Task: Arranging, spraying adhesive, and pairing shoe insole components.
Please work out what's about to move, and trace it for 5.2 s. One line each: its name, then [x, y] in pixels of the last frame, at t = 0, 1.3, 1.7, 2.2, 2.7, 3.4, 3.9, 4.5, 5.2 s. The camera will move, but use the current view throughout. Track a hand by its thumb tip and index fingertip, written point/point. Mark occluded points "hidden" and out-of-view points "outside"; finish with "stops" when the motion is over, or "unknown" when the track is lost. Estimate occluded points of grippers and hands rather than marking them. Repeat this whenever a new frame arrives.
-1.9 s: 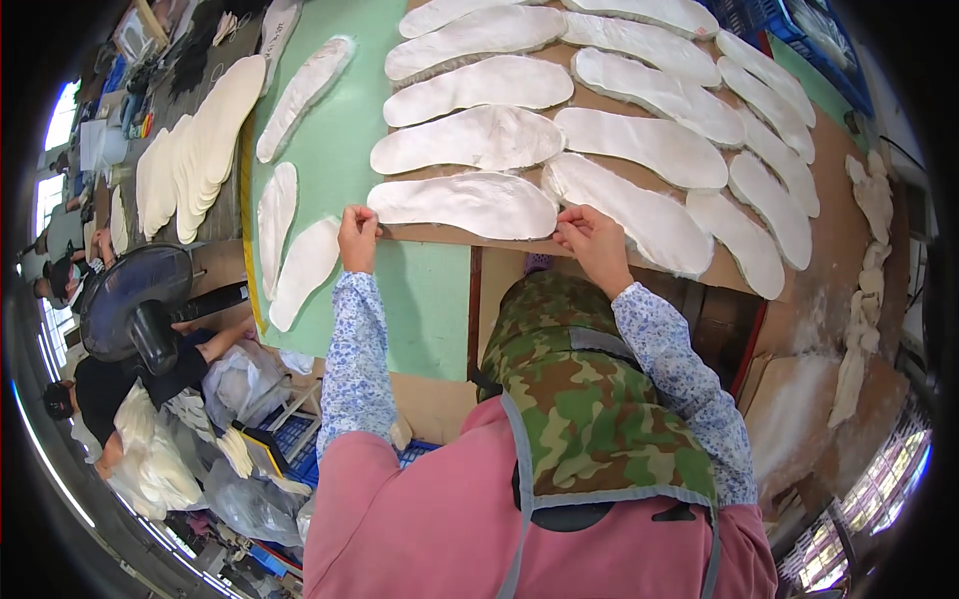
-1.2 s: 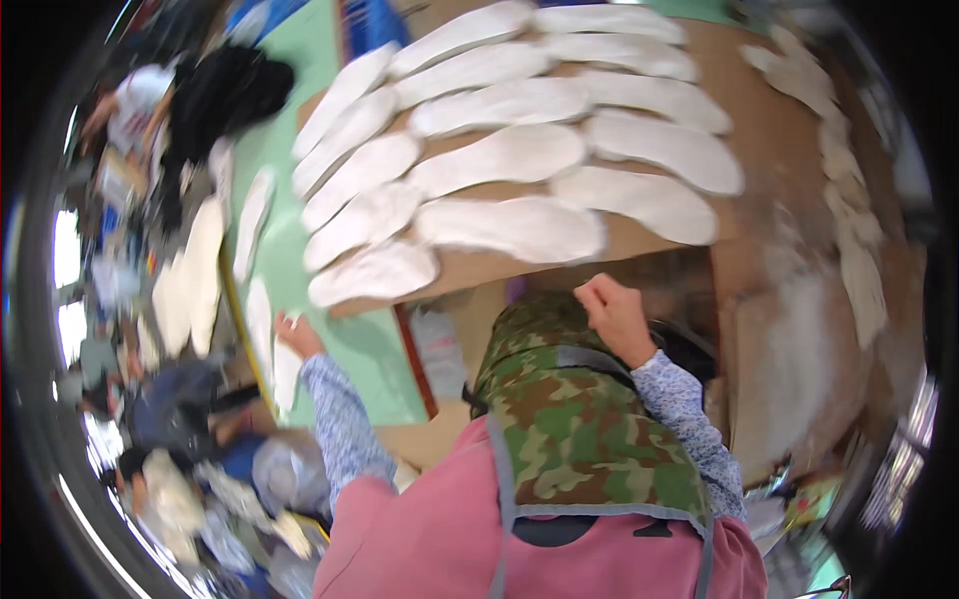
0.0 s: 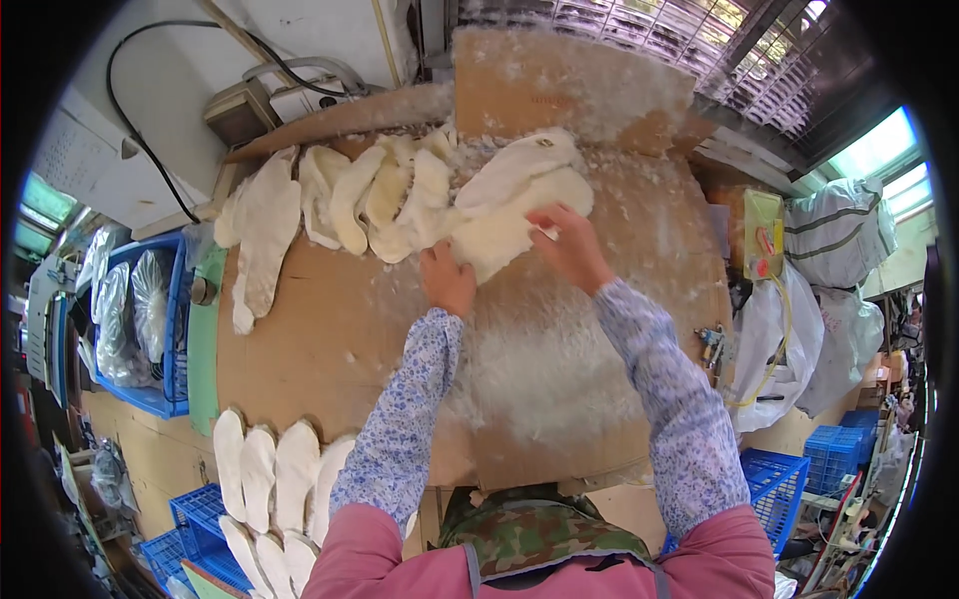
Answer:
white fleece-lined insole: [512, 225] [598, 432] [592, 417] [611, 394] stops
metal adhesive spray gun: [710, 344] [710, 344] [710, 344] [713, 339] [748, 356] [677, 450] [711, 432] [706, 419] [705, 419]
left hand: [461, 267]/[444, 236] [523, 425]/[530, 388] [528, 426]/[513, 398] [527, 445]/[515, 417] [600, 437]/[628, 415] [604, 440]/[634, 416] [613, 435]/[632, 415] [649, 401]/[668, 388] [650, 410]/[667, 395]
right hand: [531, 236]/[529, 222] [646, 438]/[630, 424] [649, 417]/[651, 396] [711, 370]/[724, 357] [737, 404]/[742, 384] [682, 487]/[688, 463] [699, 475]/[704, 460] [699, 458]/[704, 438] [702, 456]/[708, 435]

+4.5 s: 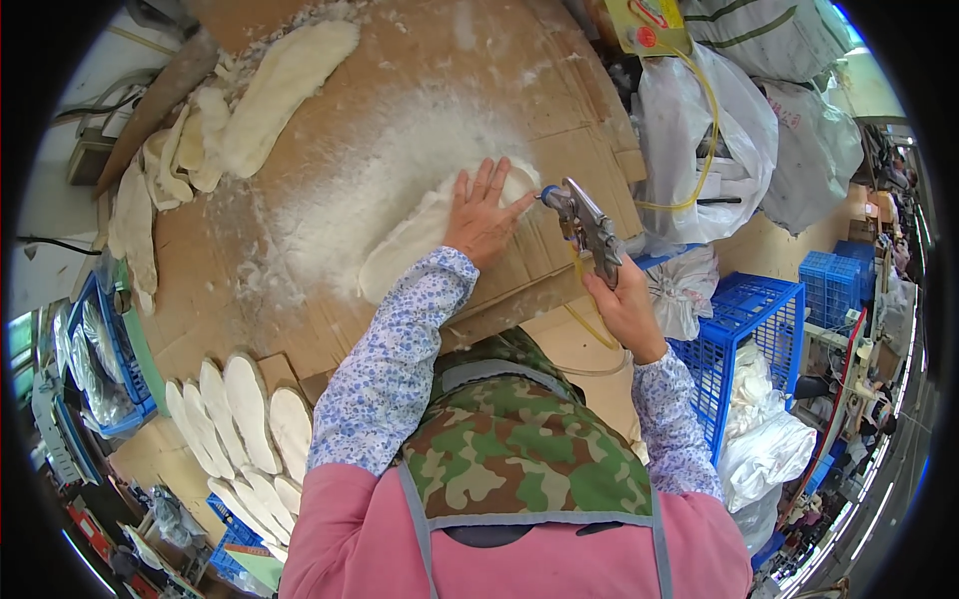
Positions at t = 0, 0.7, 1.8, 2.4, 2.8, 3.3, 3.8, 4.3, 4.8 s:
white fleece-lined insole: [441, 223] [441, 223] [441, 223] [441, 223] [441, 223] [441, 223] [441, 223] [450, 222] [464, 210]
metal adhesive spray gun: [587, 225] [578, 224] [513, 260] [461, 292] [420, 320] [455, 293] [543, 234] [597, 128] [572, 120]
left hand: [510, 218]/[530, 196] [510, 228]/[528, 204] [453, 292]/[460, 251] [406, 328]/[403, 287] [402, 333]/[395, 295] [404, 330]/[395, 293] [396, 325]/[391, 293] [372, 288]/[352, 265] [403, 283]/[389, 241]
right hand: [589, 279]/[589, 250] [589, 276]/[588, 244] [541, 305]/[534, 274] [502, 328]/[490, 297] [467, 347]/[452, 318] [494, 327]/[482, 298] [562, 281]/[560, 256] [607, 142]/[589, 149] [537, 178]/[536, 172]

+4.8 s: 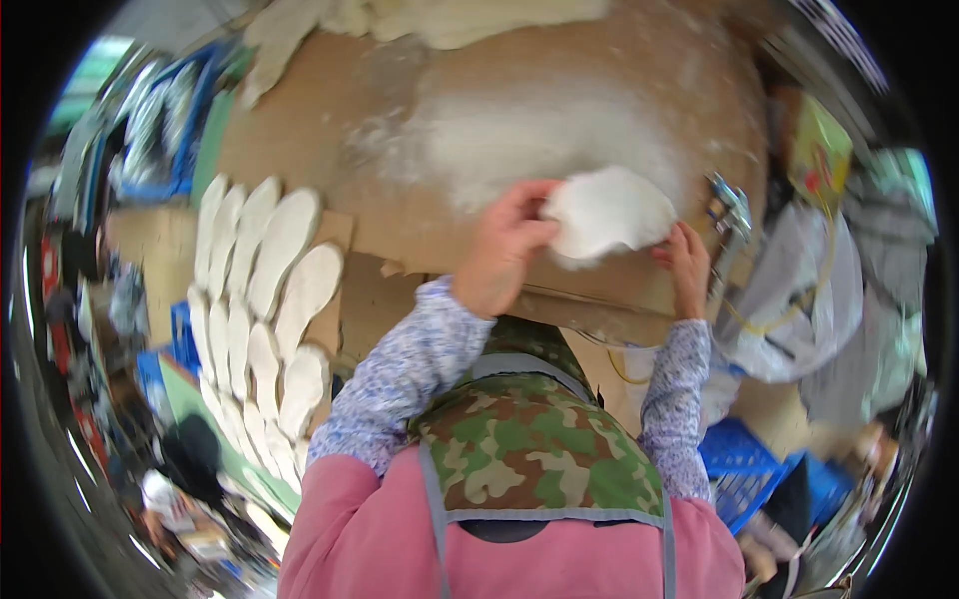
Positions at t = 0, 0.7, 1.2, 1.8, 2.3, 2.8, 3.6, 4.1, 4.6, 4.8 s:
white fleece-lined insole: [607, 214] [327, 387] [346, 480] [279, 510] [279, 491] stops
left hand: [557, 228]/[564, 189] [306, 463]/[291, 443] [371, 542]/[362, 533] [323, 538]/[318, 542] [315, 516]/[312, 518] [320, 520]/[312, 521] [284, 497]/[275, 496] [264, 466]/[259, 472] stops
right hand: [676, 232]/[675, 228] [337, 318]/[329, 296] [305, 434]/[297, 425] [245, 473]/[241, 466] [245, 456]/[246, 452] [254, 464]/[253, 464] [253, 464]/[247, 456] [255, 466]/[252, 461] [253, 462]/[252, 462] [248, 460]/[250, 458]

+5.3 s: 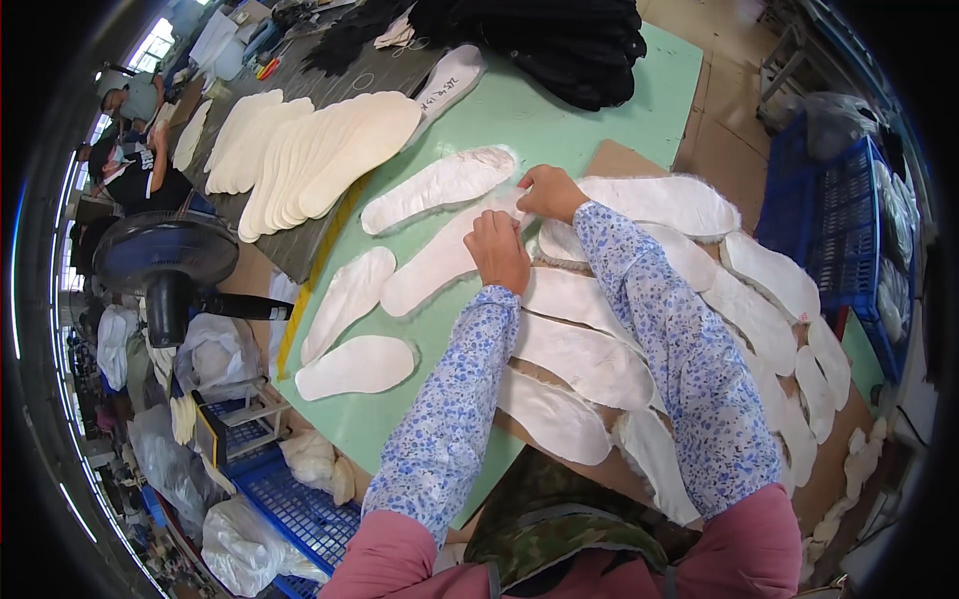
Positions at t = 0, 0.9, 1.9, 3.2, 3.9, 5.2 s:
white fleece-lined insole: [550, 415] [550, 415] [550, 415] [550, 415] [541, 412] [297, 570]
white fleece-lined insole: [451, 250] [453, 248] [461, 241] [434, 201] stops
cardboard sheet with rows of insoles: [710, 311] [710, 311] [710, 311] [710, 311] [708, 359] [328, 418]
left hand: [513, 227]/[512, 223] [515, 243]/[522, 223] [521, 260]/[530, 242] [470, 419]/[463, 396] [433, 346]/[437, 345] [273, 568]/[282, 549]
right hand: [520, 207]/[521, 192] [519, 189]/[515, 185] [531, 195]/[526, 188] [654, 513]/[654, 501] [698, 512]/[706, 496] [497, 514]/[484, 495]

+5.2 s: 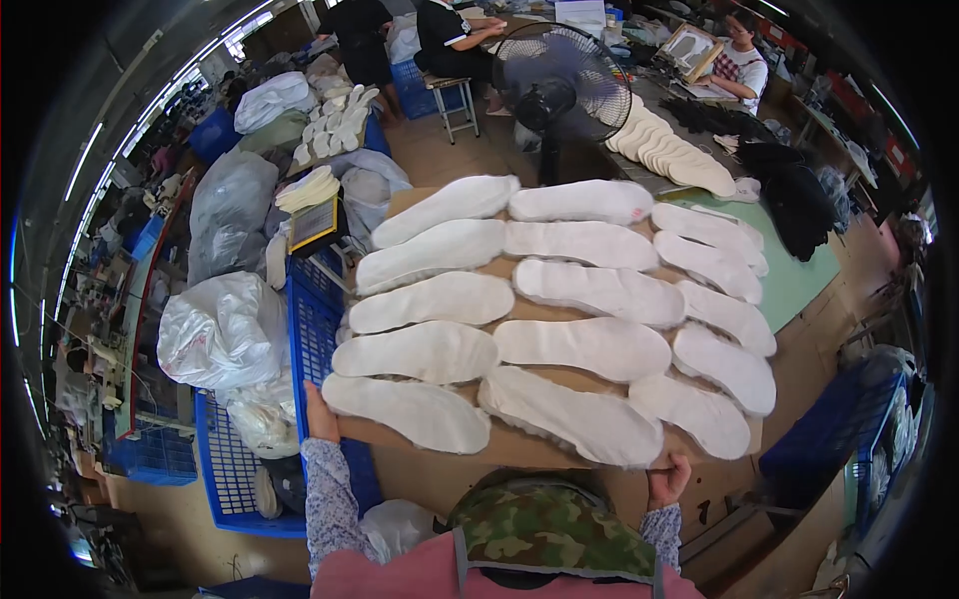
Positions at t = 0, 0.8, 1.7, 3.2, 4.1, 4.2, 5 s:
white fleece-lined insole: [408, 410] [319, 545] [304, 511] [310, 464] stops
cardboard sheet with rows of insoles: [569, 307] [304, 366] [256, 381] [247, 409] [272, 397] stops
left hand: [292, 396]/[324, 388] outside/[295, 586] [293, 565]/[297, 546] [321, 512]/[319, 496] [348, 450]/[359, 439] [346, 449]/[357, 440] [379, 449]/[380, 458]
right hand: [662, 458]/[660, 438] [466, 371]/[448, 369] [411, 321]/[394, 313] [288, 344]/[284, 348] [507, 409]/[508, 408] [500, 414]/[498, 416] [520, 480]/[518, 478]

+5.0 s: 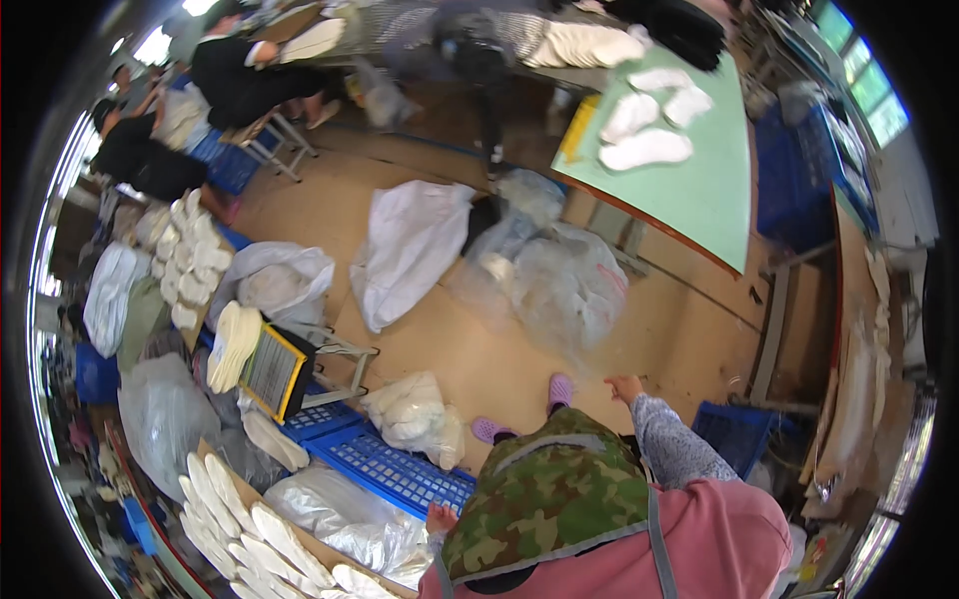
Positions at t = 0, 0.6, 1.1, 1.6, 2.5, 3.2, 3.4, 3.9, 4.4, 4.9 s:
left hand: [426, 499]/[435, 508] [456, 380]/[459, 383] [565, 245]/[565, 241] [813, 267]/[814, 270] [902, 292]/[903, 299] [917, 355]/[922, 361] unknown
right hand: [616, 379]/[612, 380] [670, 360]/[673, 367] [731, 304]/[723, 304] [833, 341]/[827, 346] [913, 378]/[918, 378] unknown

